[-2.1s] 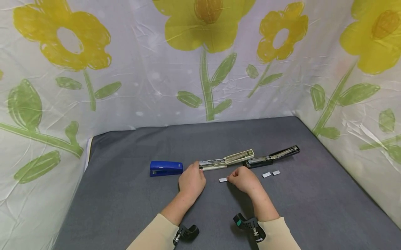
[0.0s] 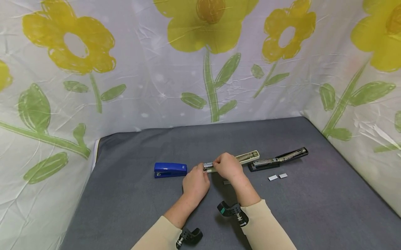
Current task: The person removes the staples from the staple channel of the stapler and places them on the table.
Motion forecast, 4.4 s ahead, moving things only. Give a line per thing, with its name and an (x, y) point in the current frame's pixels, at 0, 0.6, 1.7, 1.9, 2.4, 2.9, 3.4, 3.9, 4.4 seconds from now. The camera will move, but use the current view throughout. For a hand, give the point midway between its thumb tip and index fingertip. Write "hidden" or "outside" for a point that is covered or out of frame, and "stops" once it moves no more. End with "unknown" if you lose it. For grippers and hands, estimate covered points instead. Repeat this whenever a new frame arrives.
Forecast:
silver staple strip: (208, 165) (207, 166) (212, 162) (214, 162) (215, 174) (212, 184) stops
right hand: (209, 164) (207, 164) (214, 161) (215, 161) (217, 174) (214, 182) (215, 187) (218, 182) (232, 157)

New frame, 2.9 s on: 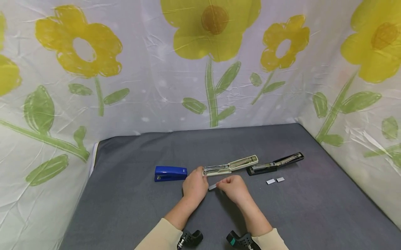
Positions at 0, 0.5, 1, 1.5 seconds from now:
right hand: (214, 185) (215, 189) (219, 185) (232, 160)

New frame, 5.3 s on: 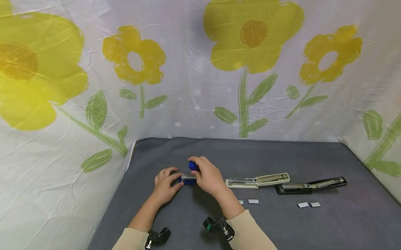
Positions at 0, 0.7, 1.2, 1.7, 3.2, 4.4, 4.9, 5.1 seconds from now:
blue stapler: (191, 176) (198, 177) (204, 178) (206, 179) (203, 180) (197, 180) stops
right hand: (186, 165) (199, 163) (216, 166) (224, 173) (202, 167) (195, 179) stops

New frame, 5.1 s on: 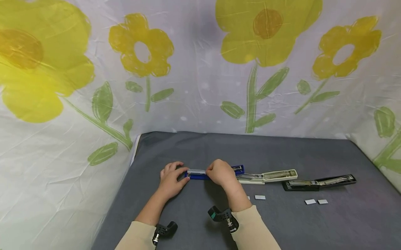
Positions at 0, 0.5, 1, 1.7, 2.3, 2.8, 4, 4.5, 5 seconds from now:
blue stapler: (204, 176) (202, 175) (203, 175) (202, 176) (204, 176) (207, 176) (214, 173) stops
silver staple strip: (201, 172) (201, 171) (199, 170) (196, 171) (197, 171) (201, 168) (209, 185) (210, 190) (211, 191)
right hand: (203, 173) (202, 174) (200, 173) (198, 171) (201, 170) (204, 169) (214, 187) (212, 191) (215, 190)

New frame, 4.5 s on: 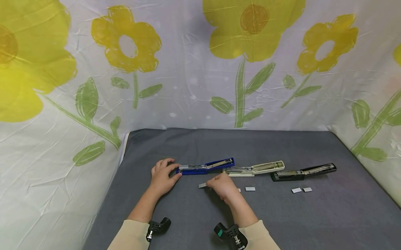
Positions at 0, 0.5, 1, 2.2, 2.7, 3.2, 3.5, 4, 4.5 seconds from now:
blue stapler: (205, 168) (205, 168) (203, 170) (216, 166) stops
right hand: (204, 187) (207, 185) (207, 166) (186, 169) (187, 172) (182, 167) (182, 167) (184, 163) (187, 170)

